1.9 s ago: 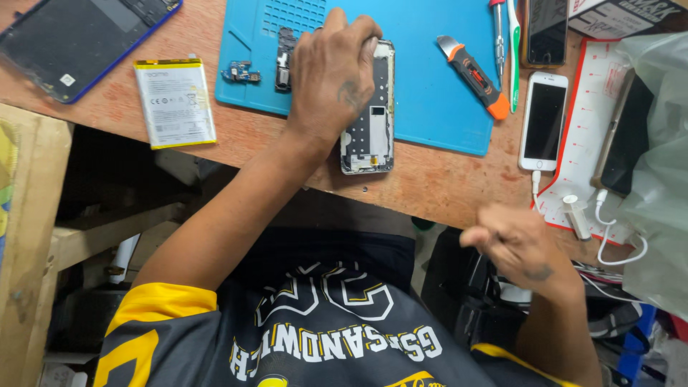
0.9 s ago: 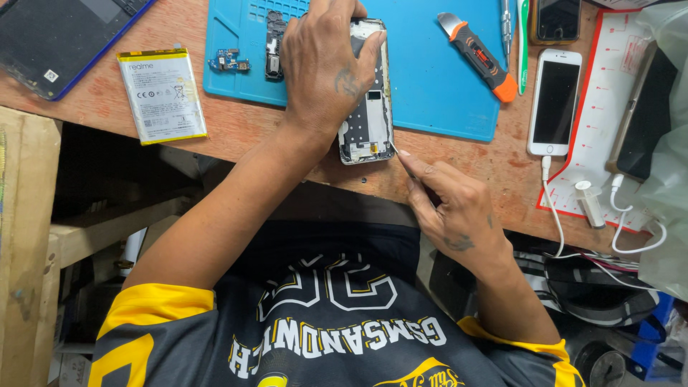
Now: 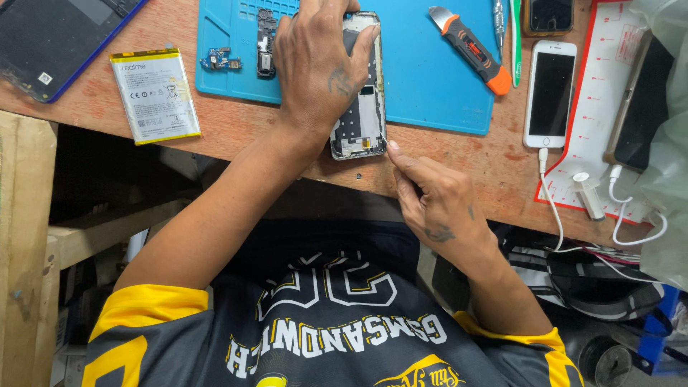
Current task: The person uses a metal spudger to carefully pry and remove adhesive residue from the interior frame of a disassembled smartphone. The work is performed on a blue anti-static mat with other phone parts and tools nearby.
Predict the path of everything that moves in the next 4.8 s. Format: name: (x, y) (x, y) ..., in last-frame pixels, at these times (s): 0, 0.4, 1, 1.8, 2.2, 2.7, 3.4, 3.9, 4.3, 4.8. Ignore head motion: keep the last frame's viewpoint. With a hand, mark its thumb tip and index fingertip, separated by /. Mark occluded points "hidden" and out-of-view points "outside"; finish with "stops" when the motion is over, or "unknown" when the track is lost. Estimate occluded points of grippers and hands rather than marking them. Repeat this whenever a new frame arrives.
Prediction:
thin metal spudger: (406, 175) (404, 177) (416, 172) (422, 151) (424, 143) (418, 134) (420, 136) (412, 150) (401, 142) (407, 141)
right hand: (397, 174)/(389, 141) (395, 175)/(389, 138) (409, 172)/(397, 136) (417, 163)/(393, 129) (424, 162)/(393, 132) (427, 142)/(388, 128) (425, 148)/(406, 121) (422, 164)/(400, 132) (406, 159)/(393, 123) (387, 137)/(388, 120)

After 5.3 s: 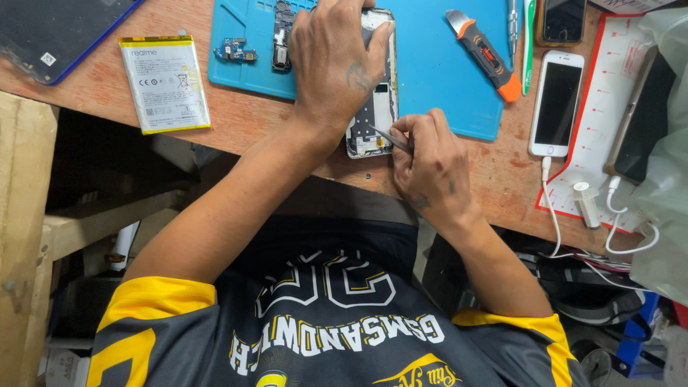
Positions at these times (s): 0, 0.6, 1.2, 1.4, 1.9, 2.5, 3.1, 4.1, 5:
thin metal spudger: (392, 140) (408, 135) (428, 156) (412, 167) (459, 145) (409, 154) (466, 241) (465, 223) (418, 164)
left hand: (391, 24)/(371, 11) (394, 27)/(372, 12) (394, 27)/(372, 13) (393, 27)/(373, 13) (393, 24)/(373, 14) (394, 25)/(375, 14) (391, 27)/(373, 17) (383, 15)/(359, 17) (388, 16)/(370, 17)
right hand: (392, 134)/(402, 128) (400, 143)/(411, 142) (414, 164)/(417, 168) (399, 175)/(403, 178) (433, 158)/(433, 163) (390, 157)/(395, 158) (443, 247)/(471, 255) (464, 231)/(456, 205) (410, 168)/(401, 129)

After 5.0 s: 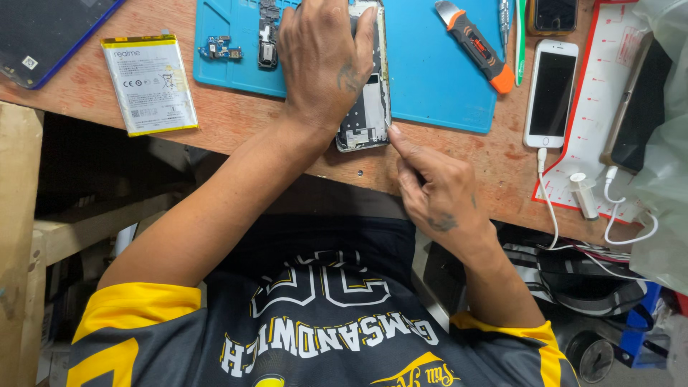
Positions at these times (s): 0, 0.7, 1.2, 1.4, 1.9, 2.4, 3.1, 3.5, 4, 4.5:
thin metal spudger: (409, 161) (404, 158) (415, 161) (416, 160) (414, 157) (408, 124) (399, 109) (394, 119) (391, 108) (401, 99)
left hand: (374, 10)/(356, 11) (370, 10)/(349, 8) (369, 6)/(350, 3) (371, 7)/(351, 7) (371, 7)/(353, 3) (371, 6)/outside (366, 10)/outside stops
right hand: (401, 166)/(390, 126) (397, 155)/(394, 115) (407, 159)/(394, 124) (409, 158)/(394, 123) (405, 153)/(391, 123) (405, 138)/(407, 117) (385, 93)/(390, 94) (384, 112)/(378, 100) (384, 100)/(393, 98) (401, 101)/(405, 103)

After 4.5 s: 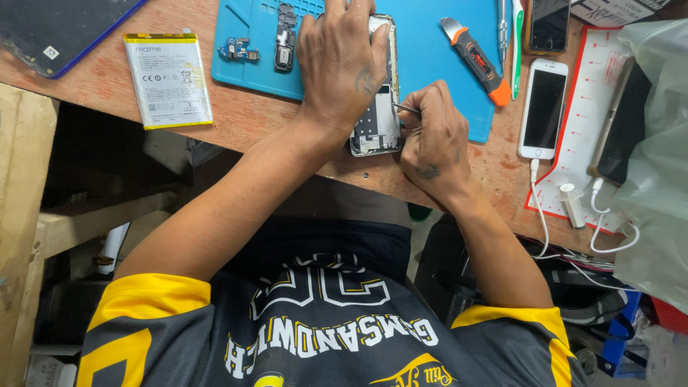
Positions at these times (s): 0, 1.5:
thin metal spudger: (410, 109) (401, 124)
right hand: (409, 111)/(413, 113) (403, 122)/(399, 113)

